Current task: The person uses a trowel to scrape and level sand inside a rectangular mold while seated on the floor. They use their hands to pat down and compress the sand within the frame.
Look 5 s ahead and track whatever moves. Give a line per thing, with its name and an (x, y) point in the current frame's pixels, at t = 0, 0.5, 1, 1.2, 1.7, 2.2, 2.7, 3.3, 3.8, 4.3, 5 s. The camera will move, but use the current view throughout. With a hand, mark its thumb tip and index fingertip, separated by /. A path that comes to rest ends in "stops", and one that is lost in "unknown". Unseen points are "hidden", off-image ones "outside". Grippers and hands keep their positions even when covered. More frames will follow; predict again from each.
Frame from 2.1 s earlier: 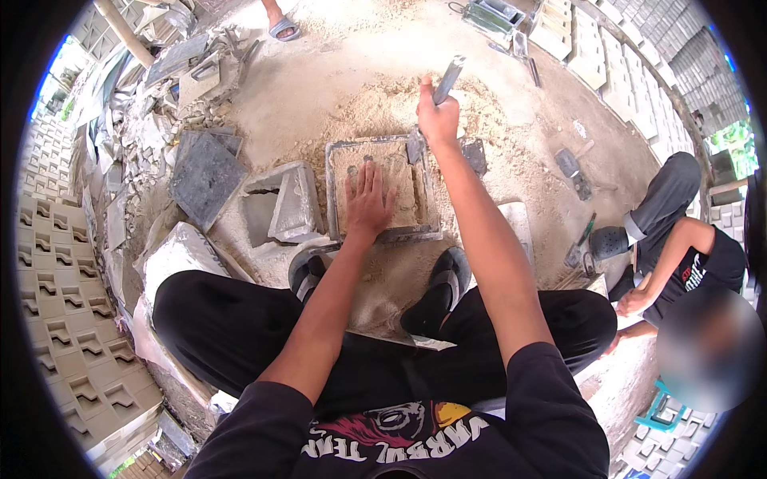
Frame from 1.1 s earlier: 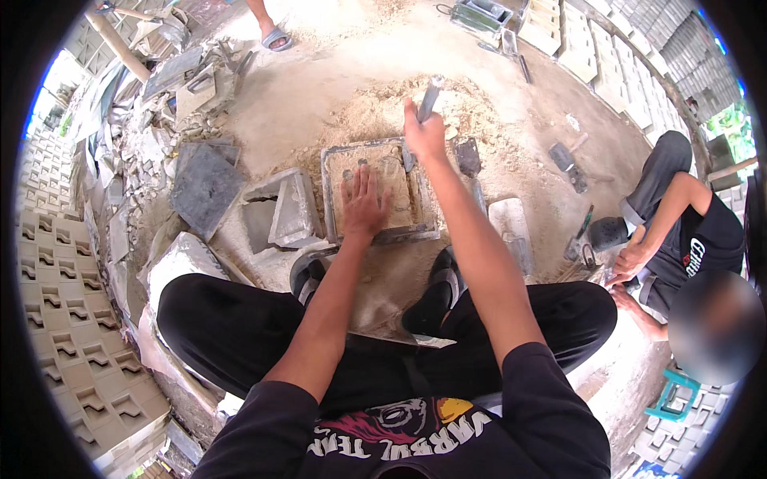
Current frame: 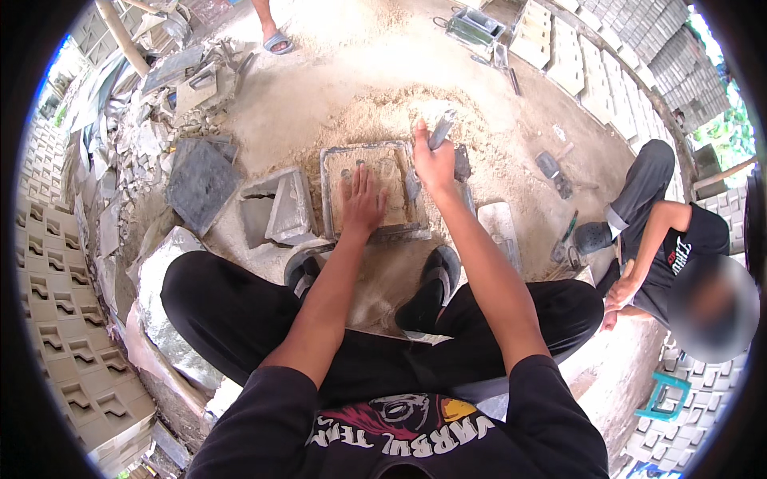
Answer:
metal tamping rod with flat head: (430, 146) (445, 169) (435, 176) (436, 186) (437, 179) (439, 174) (490, 150) (434, 213) (443, 226) stops
small flat-bladed trowel: (463, 171) (463, 171) (463, 171) (463, 171) (463, 171) (463, 171) (463, 171) (463, 171) (465, 152) (439, 143) (436, 153)
right hand: (418, 127)/(418, 158) (440, 133)/(429, 163) (424, 141)/(416, 174) (432, 145)/(421, 172) (427, 145)/(418, 173) (427, 143)/(422, 171) (492, 105)/(483, 137) (430, 190)/(442, 192) (460, 185)/(473, 190) (435, 158)/(444, 166) (431, 164)/(442, 176)

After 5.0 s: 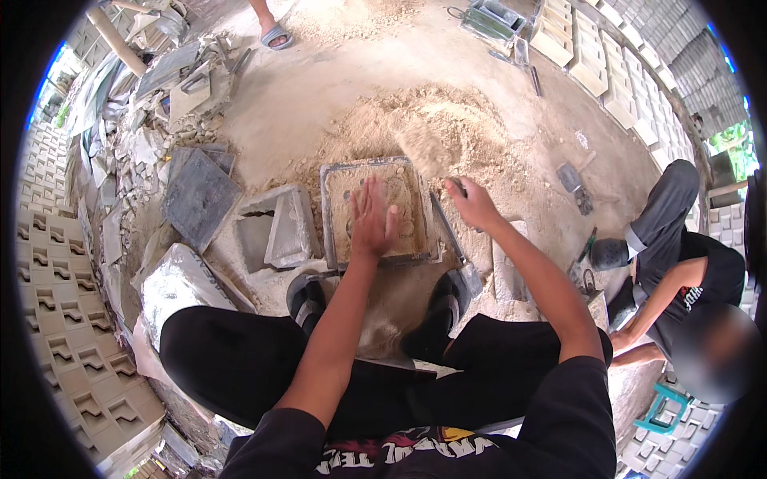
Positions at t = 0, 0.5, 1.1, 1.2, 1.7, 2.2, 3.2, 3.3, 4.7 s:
metal tamping rod with flat head: (457, 245) (457, 245) (457, 245) (457, 245) (457, 245) (457, 245) (476, 174) (454, 180) (426, 131)
small flat-bladed trowel: (453, 182) (508, 158) (464, 165) (467, 162) (408, 180) (474, 188) (479, 194) stops
left hand: (394, 209)/(376, 180) (388, 196)/(369, 175) (385, 204)/(364, 180) (382, 204)/(363, 180) (360, 189)/(350, 173) (365, 194)/(351, 175) (393, 193)/(390, 170) (404, 196)/(404, 174) (396, 171)/(386, 152)
right hand: (446, 184)/(457, 195) (502, 173)/(513, 179) (457, 162)/(458, 176) (462, 159)/(463, 173) (420, 219)/(435, 214) (464, 206)/(476, 203) (465, 138)/(454, 172) (442, 146)/(434, 178) (414, 97)/(411, 137)

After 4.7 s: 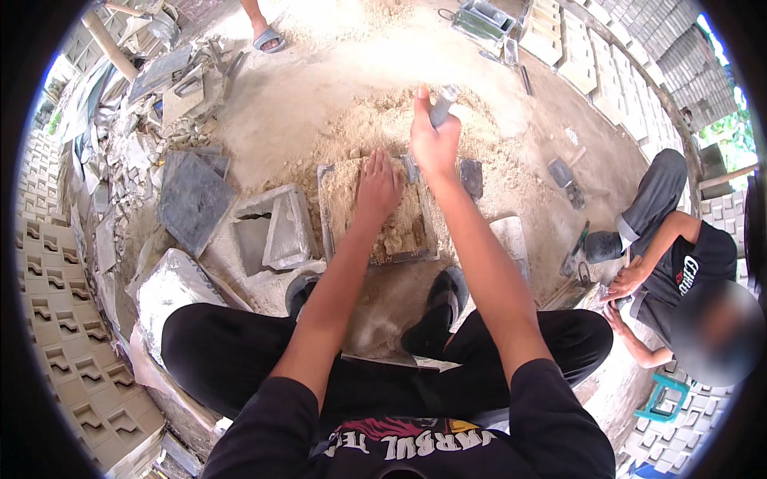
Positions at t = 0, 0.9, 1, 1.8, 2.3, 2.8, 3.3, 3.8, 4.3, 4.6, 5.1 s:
metal tamping rod with flat head: (431, 127) (446, 172) (450, 160) (459, 197) (458, 203) (458, 197) (450, 181) (448, 159) (434, 130) (431, 119) (443, 166)
left hand: (395, 170)/(384, 151) (412, 203)/(403, 180) (406, 192)/(396, 169) (399, 211)/(393, 189) (409, 223)/(409, 203) (400, 205)/(389, 184) (402, 197)/(387, 174) (393, 179)/(382, 158) (394, 176)/(392, 153) (390, 178)/(393, 155) (402, 197)/(399, 169)
right hand: (416, 96)/(413, 135) (431, 135)/(429, 166) (433, 127)/(430, 157) (443, 150)/(433, 179) (437, 159)/(434, 190) (437, 157)/(430, 185) (437, 147)/(430, 180) (435, 131)/(430, 162) (424, 105)/(419, 138) (420, 98)/(413, 127) (430, 137)/(424, 166)

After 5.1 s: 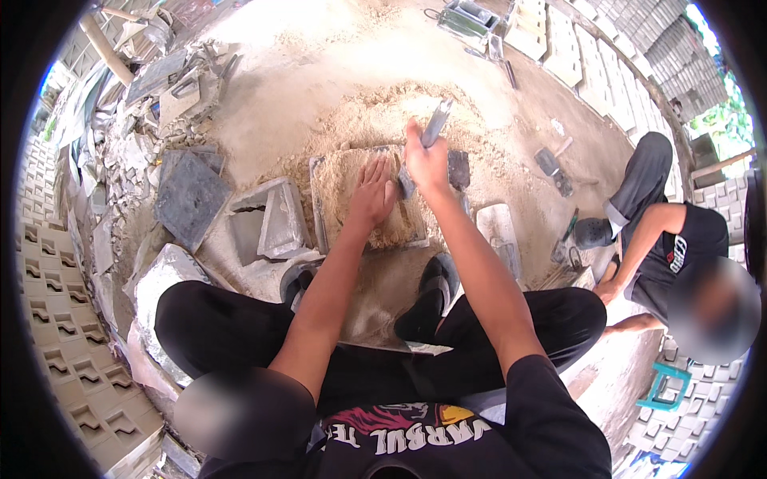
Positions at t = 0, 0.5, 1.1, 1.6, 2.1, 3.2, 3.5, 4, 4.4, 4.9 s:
metal tamping rod with flat head: (423, 146) (426, 159) (429, 150) (418, 121) (417, 125) (438, 191) (431, 188) (442, 188) (444, 174) (437, 162)
left hand: (390, 186)/(386, 159) (399, 210)/(389, 180) (382, 176)/(370, 152) (398, 193)/(386, 165) (411, 209)/(397, 180) (400, 204)/(400, 185) (390, 195)/(396, 179) (399, 181)/(400, 169) (389, 183)/(392, 167) (374, 175)/(378, 159)
right hand: (413, 124)/(408, 152) (418, 139)/(410, 165) (428, 123)/(417, 155) (412, 88)/(405, 121) (410, 100)/(405, 130) (426, 165)/(420, 195) (424, 158)/(417, 187) (432, 159)/(424, 187) (431, 150)/(423, 178) (430, 140)/(421, 168)

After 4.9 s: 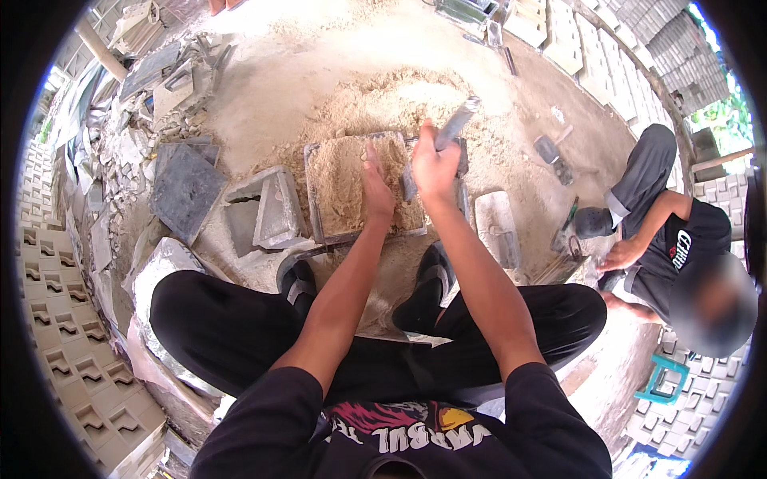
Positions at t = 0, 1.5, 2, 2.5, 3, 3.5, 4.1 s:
metal tamping rod with flat head: (435, 148) (416, 115) (414, 107) (434, 133) (443, 156) (440, 167) (437, 182)
left hand: (370, 162)/(375, 146) (374, 131)/(381, 120) (379, 134)/(388, 125) (396, 168)/(386, 152) (396, 182)/(395, 167) (395, 190)/(400, 176) (379, 186)/(390, 172)
right hand: (427, 125)/(418, 155) (410, 91)/(404, 115) (407, 86)/(401, 110) (417, 108)/(411, 134) (433, 126)/(421, 152) (425, 140)/(417, 170) (436, 150)/(422, 176)

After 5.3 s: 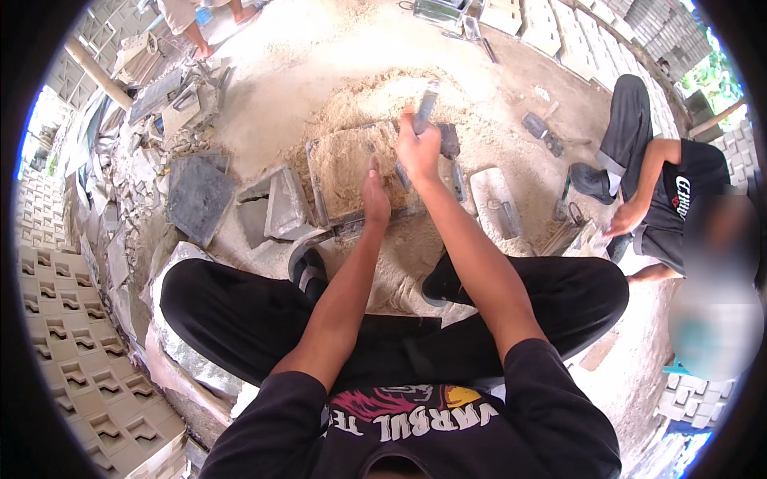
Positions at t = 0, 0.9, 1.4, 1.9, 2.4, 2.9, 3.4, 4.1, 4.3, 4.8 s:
metal tamping rod with flat head: (416, 134) (419, 132) (409, 115) (412, 94) (408, 90) (461, 81) (518, 126) (515, 135) (509, 141) (437, 142)
right hand: (406, 120)/(403, 145) (416, 102)/(409, 131) (406, 87)/(397, 115) (399, 71)/(394, 96) (394, 70)/(391, 93) (445, 60)/(454, 79) (502, 106)/(508, 130) (501, 120)/(506, 146) (492, 118)/(497, 151) (425, 117)/(417, 150)

